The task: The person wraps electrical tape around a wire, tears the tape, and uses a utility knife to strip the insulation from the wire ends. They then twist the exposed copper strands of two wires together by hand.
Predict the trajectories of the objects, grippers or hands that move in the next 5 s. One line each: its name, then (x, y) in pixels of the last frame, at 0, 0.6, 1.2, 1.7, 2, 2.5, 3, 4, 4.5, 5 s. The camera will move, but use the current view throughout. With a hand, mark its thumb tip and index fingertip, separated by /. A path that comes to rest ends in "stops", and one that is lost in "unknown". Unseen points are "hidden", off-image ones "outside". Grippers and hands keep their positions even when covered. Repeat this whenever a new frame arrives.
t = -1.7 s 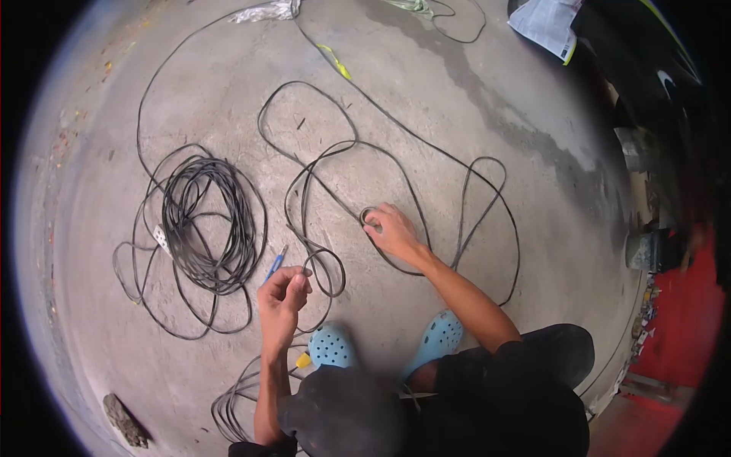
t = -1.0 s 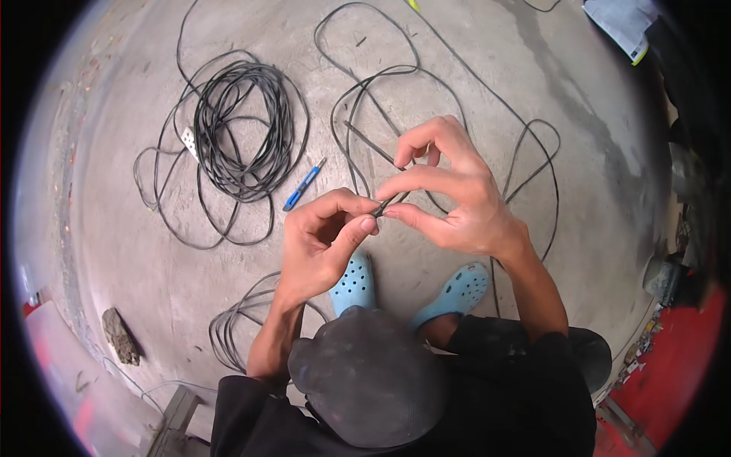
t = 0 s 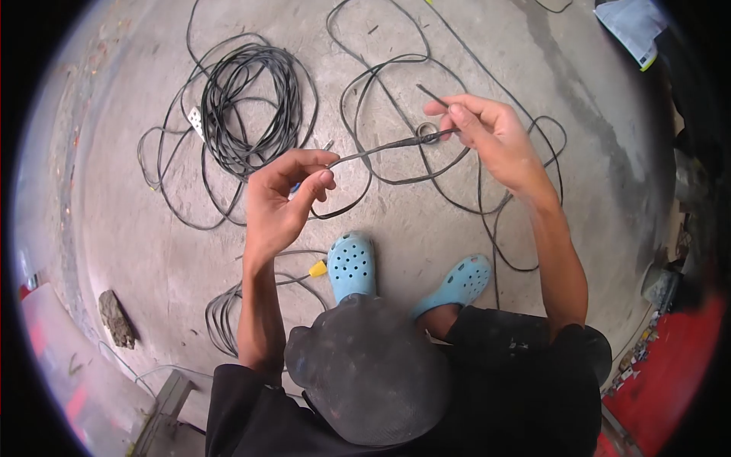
loose black electrical wire: (400, 143) (538, 151) (499, 141) (541, 152) (545, 195) (536, 191) (529, 196) (515, 207) (515, 159) (542, 190)
left hand: (332, 173)/(332, 161) (387, 257)/(381, 235) (465, 284)/(473, 279) (338, 114)/(341, 94) (550, 90)/(540, 93) (549, 125)/(538, 114) (543, 140)/(540, 135) (533, 155)/(526, 145) (510, 121)/(507, 118) (443, 37)/(434, 43)
right hand: (449, 106)/(432, 107) (590, 101)/(567, 95) (609, 36)/(601, 30) (598, 83)/(580, 72) (577, 129)/(562, 119) (555, 147)/(551, 138) (537, 165)/(543, 157) (528, 173)/(526, 157) (532, 168)/(518, 156) (598, 165)/(584, 152)

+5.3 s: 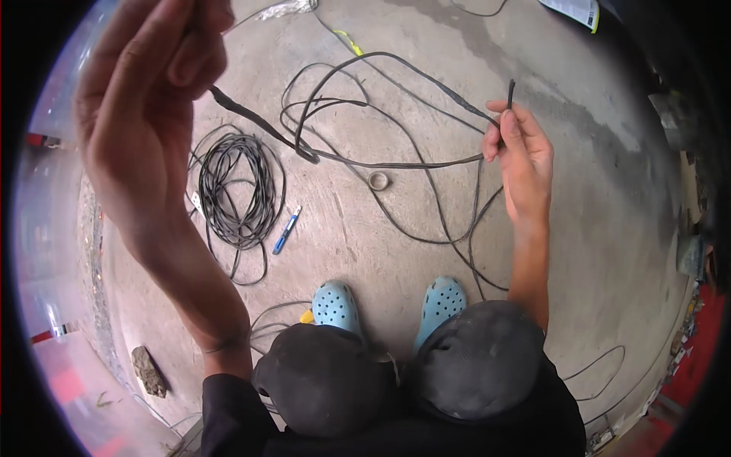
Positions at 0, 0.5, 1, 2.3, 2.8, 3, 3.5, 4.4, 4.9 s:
loose black electrical wire: (394, 166) (442, 135) (451, 130) (494, 296) (407, 148) (419, 96) (391, 119) (387, 164) (390, 164)
left hand: (166, 8)/outside (313, 69)/(336, 66) (390, 156)/(402, 168) (495, 170)/(482, 195) (253, 128)/(256, 110) (222, 138)/(231, 122) (230, 130)/(240, 109) (299, 191)/(304, 185) (296, 196)/(299, 189)

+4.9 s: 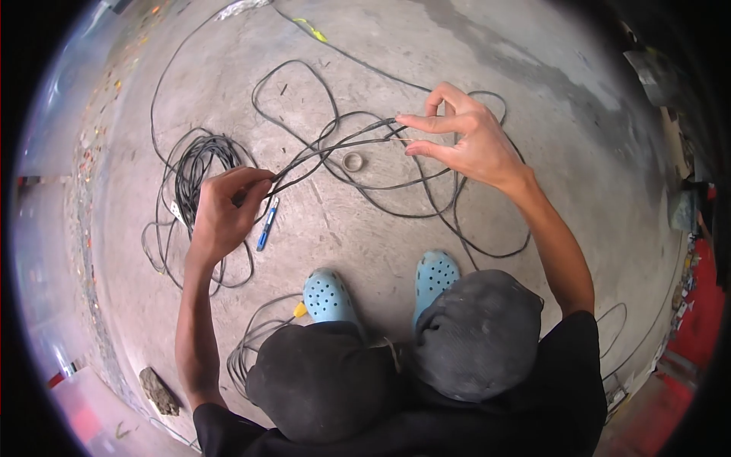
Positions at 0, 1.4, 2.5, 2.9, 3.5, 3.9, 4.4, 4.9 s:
loose black electrical wire: (356, 137) (389, 191) (362, 169) (360, 179) (376, 195) (377, 194) (377, 196) (371, 193)
blue utility knife: (267, 225) (267, 225) (264, 226) (278, 208) (350, 179) (358, 178) (361, 183) (357, 185)
left hand: (264, 185)/(267, 178) (357, 158)/(354, 157) (262, 238)/(257, 231) (276, 220)/(278, 209) (361, 196)/(355, 168) (361, 192)/(359, 170) (364, 193)/(361, 163) (362, 193)/(354, 162)
right hand: (412, 149)/(402, 122) (393, 132)/(389, 131) (382, 142)/(380, 147) (369, 151)/(368, 161) (378, 170)/(379, 178) (381, 169)/(380, 174) (378, 176)/(376, 176) (373, 174)/(377, 165)

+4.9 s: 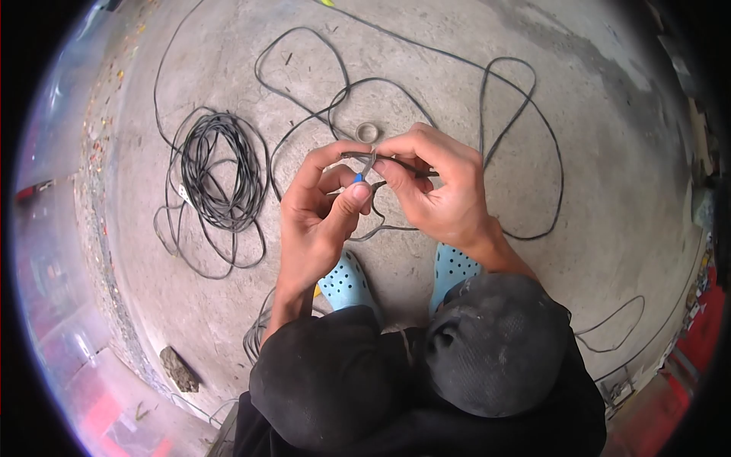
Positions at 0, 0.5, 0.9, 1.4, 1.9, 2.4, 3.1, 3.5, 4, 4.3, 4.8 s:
loose black electrical wire: (379, 185) (379, 201) (377, 203) (374, 204) (366, 207) (373, 206) (370, 212) (367, 218) stops
blue utility knife: (360, 178) (360, 182) (358, 180) (353, 180) (345, 179) (352, 186) (345, 197) (342, 198) (341, 195) (334, 195) (342, 193)
left hand: (369, 186)/(359, 145) (368, 190)/(358, 149) (364, 189)/(357, 157) (360, 188)/(350, 160) (353, 186)/(339, 168) (361, 197)/(347, 153) (353, 205)/(341, 175) (352, 209)/(340, 180) (350, 202)/(338, 176) (341, 199)/(325, 189) (353, 199)/(336, 164)
right hand: (381, 161)/(386, 151) (382, 166)/(384, 159) (379, 165)/(381, 157) (371, 168)/(374, 160) (367, 169)/(366, 164) (377, 173)/(376, 165) (370, 183)/(373, 186) (371, 187)/(366, 172) (373, 183)/(371, 171) (365, 187)/(360, 173) (365, 179)/(365, 166)

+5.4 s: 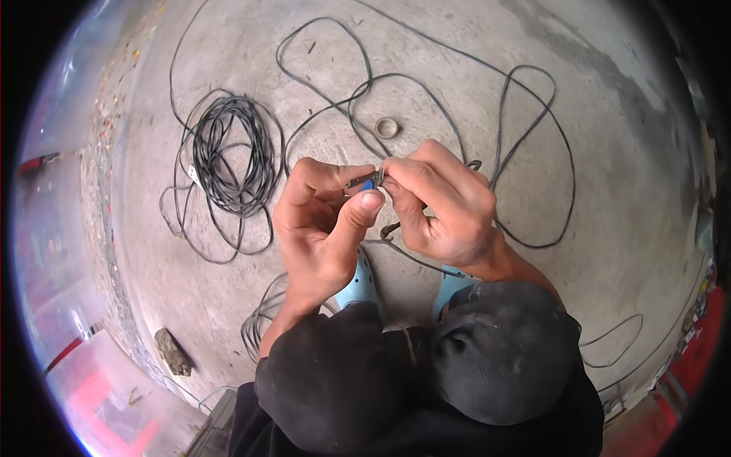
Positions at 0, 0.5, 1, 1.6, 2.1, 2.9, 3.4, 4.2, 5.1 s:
loose black electrical wire: (389, 230) (390, 237) (404, 243) (386, 244) (396, 242) (398, 249) (381, 250) (408, 267) (390, 267)
blue utility knife: (369, 185) (372, 192) (380, 202) (362, 200) (372, 208) (375, 204) (355, 198) (382, 213) (362, 203)
left hand: (373, 195)/(351, 191) (383, 201)/(362, 167) (386, 213)/(366, 175) (363, 208)/(346, 198) (383, 214)/(358, 171) (384, 208)/(363, 176) (360, 206)/(341, 199) (396, 221)/(371, 168) (370, 208)/(347, 196)
right hand: (385, 182)/(388, 163) (386, 183)/(392, 181) (396, 186)/(401, 196) (378, 188)/(382, 198) (396, 183)/(399, 172) (396, 186)/(399, 186) (371, 198)/(381, 196) (402, 181)/(411, 219) (378, 190)/(386, 229)

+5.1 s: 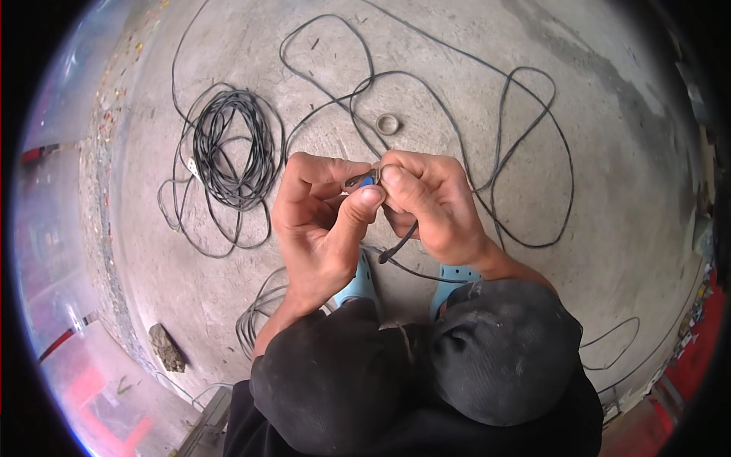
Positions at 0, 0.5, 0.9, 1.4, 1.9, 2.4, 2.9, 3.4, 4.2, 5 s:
loose black electrical wire: (393, 250) (404, 211) (391, 213) (400, 237) (380, 189) (375, 186) (378, 189) (378, 188) (348, 246) (358, 238)
blue utility knife: (367, 182) (323, 182) (300, 190) (278, 199) (261, 206) stops
left hand: (374, 191)/(351, 179) (326, 178)/(327, 164) (308, 180)/(310, 161) (353, 185)/(364, 180) (372, 173)/(363, 197) (355, 185)/(360, 171) (368, 187)/(363, 193) (372, 197)/(371, 184) (333, 251)/(325, 252) (339, 241)/(333, 251)
right hand: (383, 172)/(389, 213) (398, 160)/(395, 166) (378, 170)/(378, 177) (384, 203)/(388, 222) (395, 195)/(392, 185) (384, 192)/(389, 196) (390, 190)/(383, 181) (396, 186)/(387, 175) (376, 243)/(366, 234) (388, 231)/(381, 225)

